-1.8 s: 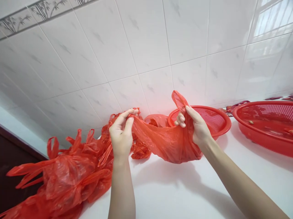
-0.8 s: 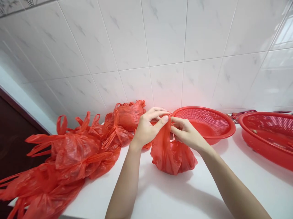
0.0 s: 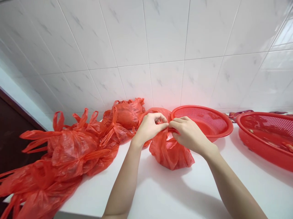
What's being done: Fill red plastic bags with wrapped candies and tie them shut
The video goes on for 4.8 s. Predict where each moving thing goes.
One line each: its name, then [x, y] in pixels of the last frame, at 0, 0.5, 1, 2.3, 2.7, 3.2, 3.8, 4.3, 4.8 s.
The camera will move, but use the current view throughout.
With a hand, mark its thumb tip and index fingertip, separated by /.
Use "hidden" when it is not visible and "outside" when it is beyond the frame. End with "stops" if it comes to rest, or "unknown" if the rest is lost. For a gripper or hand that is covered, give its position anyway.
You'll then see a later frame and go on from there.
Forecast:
red plastic bag with knotted handles: [171, 151] [169, 154] [167, 152] [174, 149] [180, 165] [181, 163] [181, 164] [179, 158] [179, 156]
left hand: [168, 124]/[166, 126] [167, 144]/[168, 148] [174, 130]/[166, 135] [168, 119]/[163, 118] [162, 121]/[155, 122] [185, 145]/[180, 145] [183, 147]/[180, 148] [175, 125]/[176, 123] [173, 124]/[174, 123]
right hand: [178, 129]/[175, 135] [185, 138]/[184, 145] [171, 130]/[175, 134] [194, 142]/[209, 154] [203, 165]/[220, 180] [202, 158]/[212, 172] [200, 149]/[206, 159] [200, 147]/[201, 156] unknown

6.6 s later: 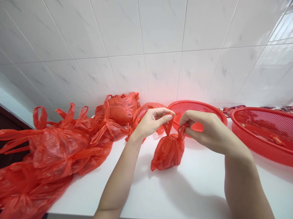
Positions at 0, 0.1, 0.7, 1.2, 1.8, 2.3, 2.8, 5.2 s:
red plastic bag with knotted handles: [168, 151] [168, 152] [169, 159] [169, 151] [182, 152] [180, 158] [186, 158] [76, 134]
left hand: [175, 116]/[176, 116] [176, 116]/[178, 117] [179, 120]/[181, 116] [179, 127]/[184, 111] [189, 134]/[188, 114] [204, 137]/[184, 138] [199, 125]/[187, 133] [95, 111]/[93, 107]
right hand: [186, 127]/[182, 131] [185, 127]/[181, 130] [182, 123]/[181, 127] [181, 121]/[178, 120] [184, 115]/[182, 118] [199, 106]/[204, 112] [210, 102]/[219, 111] [229, 117]/[225, 121]

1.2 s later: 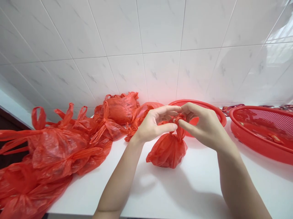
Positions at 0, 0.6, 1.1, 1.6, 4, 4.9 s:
red plastic bag with knotted handles: [168, 150] [180, 151] [179, 157] [186, 157] [76, 133] [83, 126]
thin red plastic bag: hidden [137, 136] [137, 136] [137, 136] [137, 136] [161, 126]
left hand: [178, 126]/[183, 110] [188, 133]/[187, 113] [203, 136]/[184, 137] [198, 124]/[186, 132] [94, 111]/[92, 107] [157, 116]/[157, 119]
right hand: [180, 120]/[177, 119] [183, 114]/[181, 117] [197, 105]/[203, 111] [209, 101]/[218, 110] [227, 116]/[223, 119] [214, 116]/[211, 121]

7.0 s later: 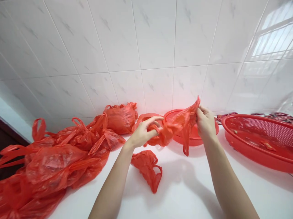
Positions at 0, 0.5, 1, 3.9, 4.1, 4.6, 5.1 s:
thin red plastic bag: [176, 125] [182, 131] [165, 206] [160, 171] [160, 172] [164, 172] [168, 164]
red plastic colander: [190, 127] [190, 127] [190, 127] [274, 137] [263, 137] stops
red plastic colander: [262, 140] [262, 140] [262, 140] [198, 149] [199, 149] [198, 145] [190, 134]
left hand: [159, 130]/[164, 121] [157, 141]/[158, 143] [157, 194]/[158, 190] [168, 150]/[165, 155] [168, 151]/[166, 156] [170, 157]/[172, 155] [163, 148]/[165, 140]
right hand: [191, 105]/[192, 111] [197, 112]/[199, 112] [199, 135]/[203, 143] outside [267, 155]/[264, 158] [223, 144]/[227, 156] [186, 143]/[185, 138]

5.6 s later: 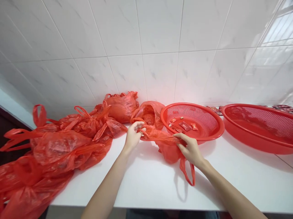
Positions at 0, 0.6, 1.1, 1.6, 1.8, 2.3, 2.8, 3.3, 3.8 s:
thin red plastic bag: [167, 144] [170, 152] [169, 156] [163, 155] [163, 154] [156, 139] [159, 146] [161, 151] [155, 142]
left hand: [148, 131]/[146, 125] [159, 141]/[160, 135] [155, 140]/[159, 137] [151, 144]/[157, 144] [149, 144]/[157, 138] [140, 137]/[136, 118] [144, 147]/[151, 133] [156, 144]/[163, 144] [139, 147]/[151, 136]
right hand: [179, 144]/[171, 137] [171, 144]/[171, 148] [169, 146]/[175, 154] [178, 150]/[163, 147] [178, 154]/[166, 157] [169, 156]/[171, 155] [171, 155]/[169, 157] [171, 165]/[168, 138] [177, 153]/[171, 135]

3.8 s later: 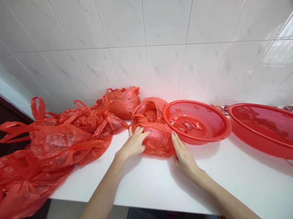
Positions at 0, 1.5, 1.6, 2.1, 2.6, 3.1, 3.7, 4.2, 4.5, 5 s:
thin red plastic bag: [157, 140] [159, 143] [158, 143] [158, 147] [166, 152] [180, 152] [178, 147] [176, 149] stops
red plastic colander: [197, 122] [197, 122] [197, 122] [197, 122] [197, 122] [195, 119] [190, 98] [191, 94] [192, 93] [197, 93]
left hand: [139, 145]/[152, 133] [140, 129]/[142, 119] [142, 129]/[146, 123] [140, 150]/[149, 139] [147, 146]/[155, 130] [157, 151]/[164, 132] [155, 147]/[162, 128] [154, 144]/[162, 128] stops
right hand: [178, 152]/[174, 133] [169, 159]/[172, 139] [169, 159]/[171, 139] [166, 157]/[171, 142] [184, 154]/[174, 144] [202, 129]/[198, 134] [201, 128]/[202, 132] [201, 132]/[203, 137] stops

